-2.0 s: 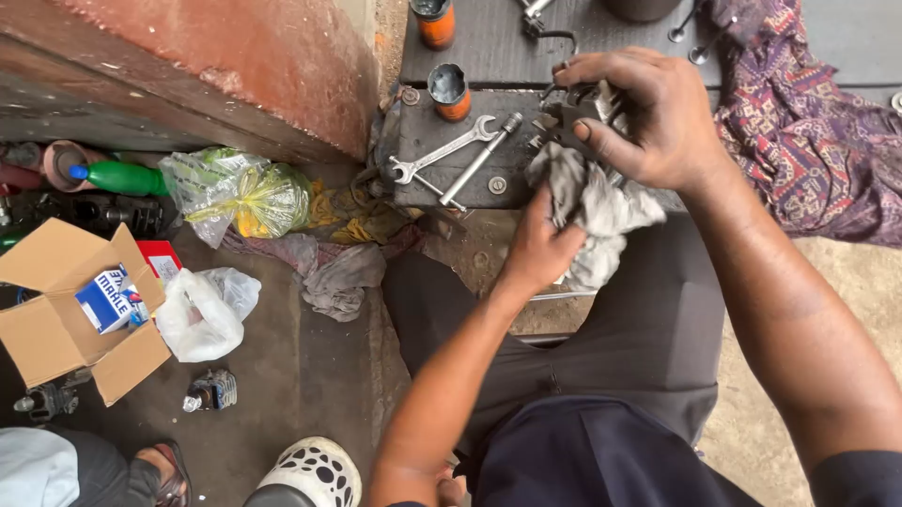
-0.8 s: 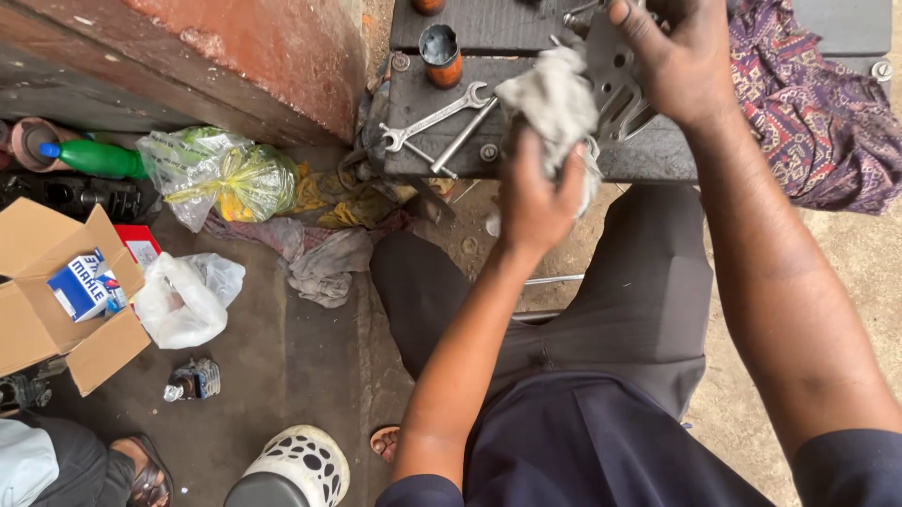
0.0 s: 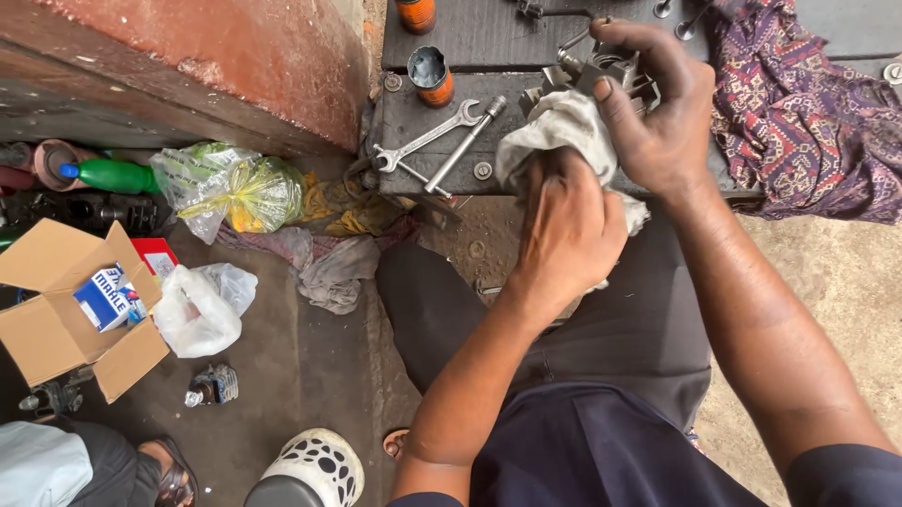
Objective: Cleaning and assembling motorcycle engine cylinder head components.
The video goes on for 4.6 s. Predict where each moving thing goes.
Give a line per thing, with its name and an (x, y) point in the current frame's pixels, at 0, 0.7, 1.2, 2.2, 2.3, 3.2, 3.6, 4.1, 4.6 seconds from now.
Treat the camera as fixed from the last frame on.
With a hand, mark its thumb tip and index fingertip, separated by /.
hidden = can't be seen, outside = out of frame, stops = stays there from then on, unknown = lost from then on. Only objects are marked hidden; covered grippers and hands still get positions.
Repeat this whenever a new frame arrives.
finned metal cylinder head: (592, 93) (606, 88) (604, 90) (636, 112) (639, 117) (639, 117) (640, 109) (629, 101) (641, 126)
dirty white rag: (564, 141) (573, 154) (576, 149) (547, 277) (550, 273) (738, 254) (761, 263) (752, 258) (788, 166)
left hand: (604, 184)/(581, 163) (587, 202)/(586, 171) (604, 201)/(596, 180) (497, 271)/(507, 238) (502, 276)/(517, 244) (632, 252)/(604, 204) (624, 180)/(573, 37) (597, 161)/outside (630, 201)/(658, 66)
right hand: (597, 79)/(610, 35) (631, 64)/(633, 36) (633, 67)/(635, 37) (724, 81)/(712, 52) (740, 106)/(754, 69) (778, 236)/(752, 220) (872, 270)/(807, 220) (811, 261)/(797, 216) (826, 192)/(827, 166)

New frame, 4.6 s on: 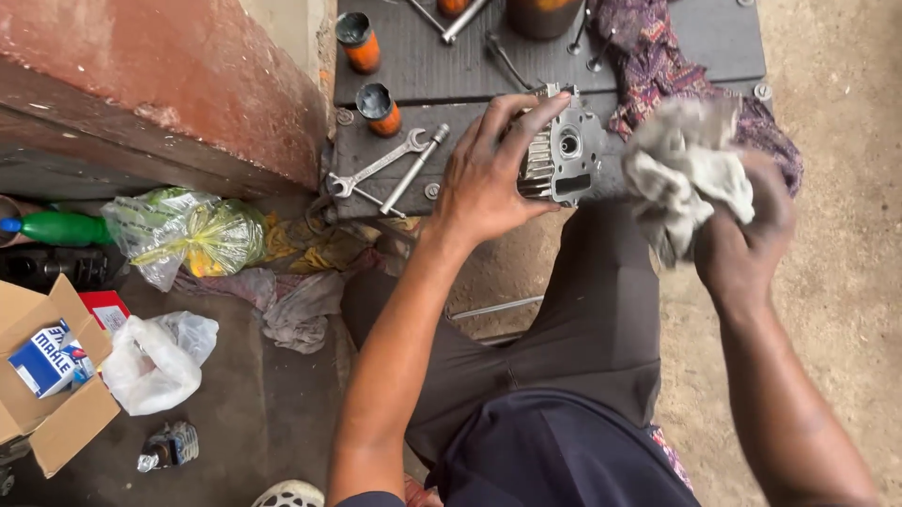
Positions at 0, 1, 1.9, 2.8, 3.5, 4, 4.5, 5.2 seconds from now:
finned metal cylinder head: (555, 146) (563, 155) (573, 151) (580, 155) (578, 144) (582, 156) (579, 155) (591, 153)
dirty white rag: (685, 172) (629, 210) (626, 219) (612, 190) (640, 244) (655, 190) (629, 223) (619, 214)
left hand: (560, 214)/(557, 96) (575, 219)/(601, 124) (575, 216)/(607, 121) (581, 223)/(604, 125) (594, 208)/(621, 137) (579, 223)/(619, 145) (581, 217)/(616, 135) (575, 213)/(612, 129)
right hand: (719, 191)/(714, 169) (646, 162)/(642, 137) (639, 211)/(617, 183) (621, 218)/(610, 171) (649, 188)/(633, 177) (686, 166)/(615, 167) (640, 175)/(624, 163) (621, 200)/(616, 173)

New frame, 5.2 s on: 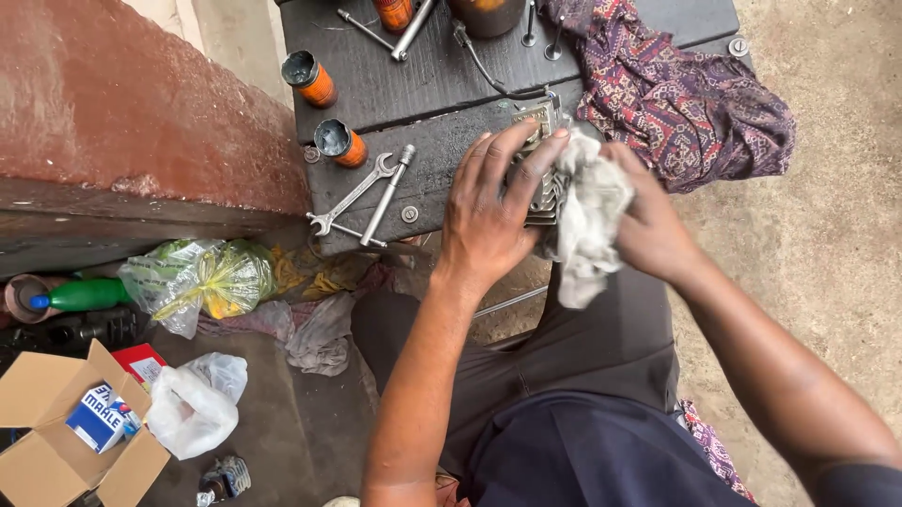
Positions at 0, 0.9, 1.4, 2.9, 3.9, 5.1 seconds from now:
finned metal cylinder head: (540, 162) (481, 166) (452, 157) stops
dirty white rag: (589, 211) (632, 225) (582, 295) (666, 88) (662, 81) (669, 79)
small engine valve: (555, 41) (555, 41) (555, 41) hidden (423, 119) hidden
left hand: (546, 215)/(557, 134) (502, 224)/(427, 128) (571, 343)/(536, 276) (558, 29)/(563, 7) (436, 132)/(418, 99) (454, 150)/(455, 134)
right hand: (589, 196)/(579, 169) (651, 236)/(659, 200) (572, 267)/(549, 268) (651, 80)/(680, 84) (665, 83)/(686, 93) (673, 80)/(686, 80)

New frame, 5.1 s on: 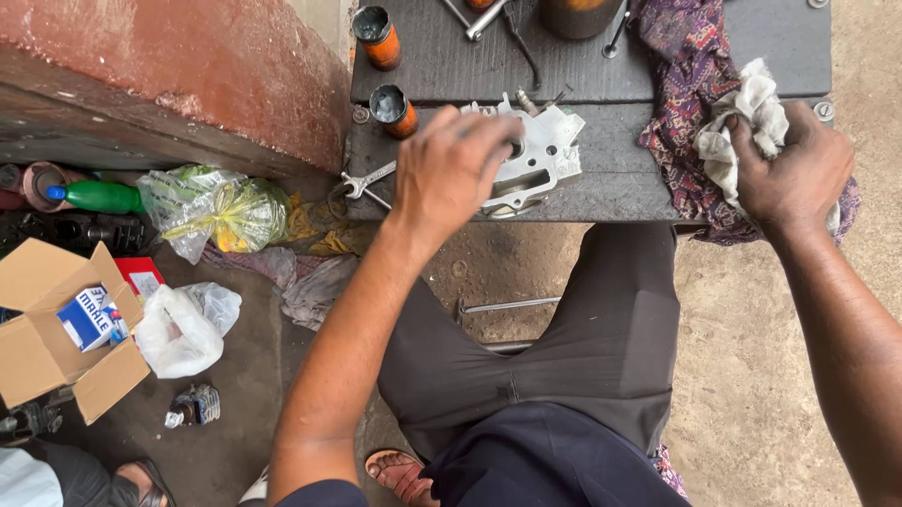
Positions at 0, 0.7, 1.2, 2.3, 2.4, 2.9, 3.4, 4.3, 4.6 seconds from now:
finned metal cylinder head: (524, 158) (524, 158) (524, 158) (524, 158) (524, 158) (524, 158) (524, 158) (517, 167) (510, 202)
dirty white rag: (741, 130) (744, 132) (761, 134) (717, 138) (718, 139) (719, 137) (722, 136) (688, 207) (648, 226)
small engine valve: (617, 35) (617, 35) hidden (480, 153) (480, 154) (495, 151) hidden hidden hidden
left hand: (508, 151)/(515, 135) (536, 225)/(498, 155) (616, 21)/(625, 10) (509, 143)/(497, 123) (509, 145)/(496, 129) (507, 152)/(483, 151) (539, 202)/(476, 154) (527, 231)/(495, 105) (529, 243)/(480, 188)
right hand: (746, 132)/(758, 136) (747, 134)/(762, 147) (736, 133)/(758, 141) (748, 137)/(760, 131) (745, 133)/(760, 130) (751, 138)/(764, 132) (754, 140)/(765, 135) (696, 167)/(777, 116) (536, 212)/(546, 170)

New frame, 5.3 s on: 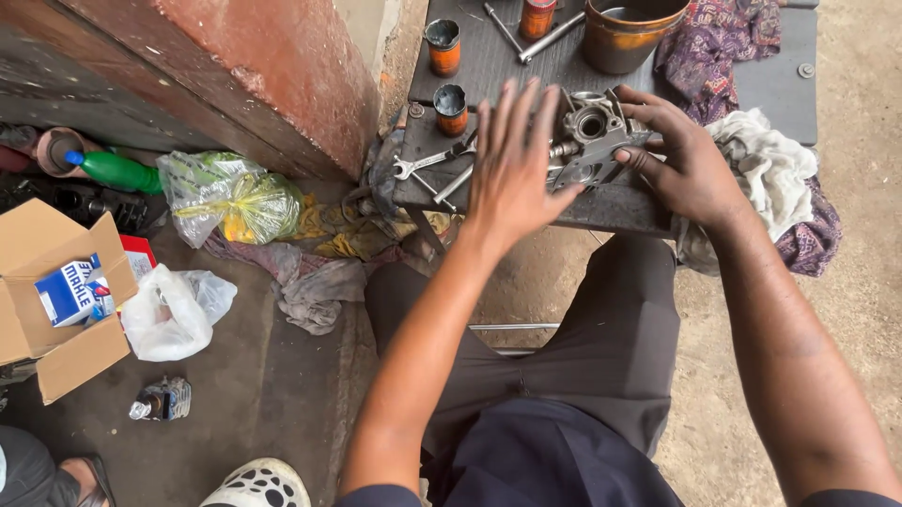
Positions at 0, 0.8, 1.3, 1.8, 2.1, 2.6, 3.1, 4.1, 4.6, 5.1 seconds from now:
finned metal cylinder head: (589, 141) (619, 140) (620, 136) (623, 138) (622, 138) (625, 139) (621, 137) (618, 144) (622, 124) (630, 118)
brown-orange round pot: (630, 28) (606, 28) (663, 26) (705, 53) (699, 48) (699, 51) (644, 61) (644, 39) stops
left hand: (581, 181)/(541, 83) (603, 182)/(618, 91) (604, 181)/(613, 92) (605, 179)/(614, 93) (604, 179)/(611, 94) (605, 178)/(612, 96) (603, 178)/(605, 95) (602, 194)/(610, 121) (618, 145)/(584, 39) (626, 131)/(573, 46)
right hand: (617, 155)/(616, 107) (603, 70)/outside (656, 64)/outside (701, 87)/(702, 45) (706, 75)/(698, 38) (713, 56)/(695, 45) (647, 101)/(643, 5) (704, 122)/(644, 88) (657, 150)/(635, 99) (667, 118)/(650, 89)

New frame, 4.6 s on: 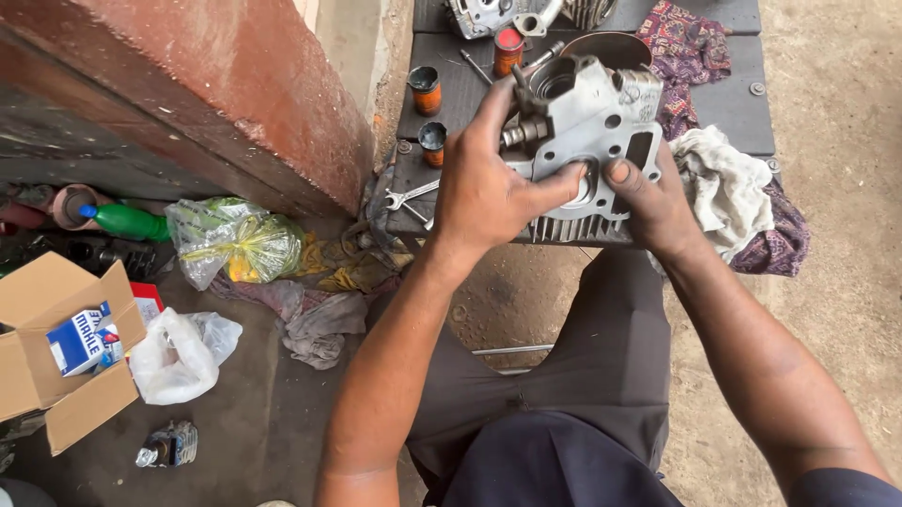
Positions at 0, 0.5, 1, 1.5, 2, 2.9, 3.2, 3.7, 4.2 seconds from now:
finned metal cylinder head: (584, 148) (592, 143) (663, 150) (701, 22) (635, 73) (542, 189) (546, 189) (564, 194) (523, 208)
brown-orange round pot: (613, 56) (613, 56) (613, 56) (613, 56) (613, 56) (613, 56) (613, 56) (613, 56) (589, 83)
left hand: (581, 166)/(543, 78) (590, 154)/(537, 84) (658, 158)/(608, 122) (663, 32)/(677, 43) (599, 86)/(606, 82) (548, 264)/(553, 266) (537, 230)/(518, 141) (554, 239)/(579, 167) (517, 244)/(525, 184)
right hand: (618, 169)/(599, 126) (626, 141)/(612, 117) (664, 194)/(685, 175) (673, 199)/(683, 174) (686, 171)/(689, 178) (556, 201)/(570, 123) (555, 215)/(563, 128) (575, 241)/(563, 138) (575, 119)/(592, 42)

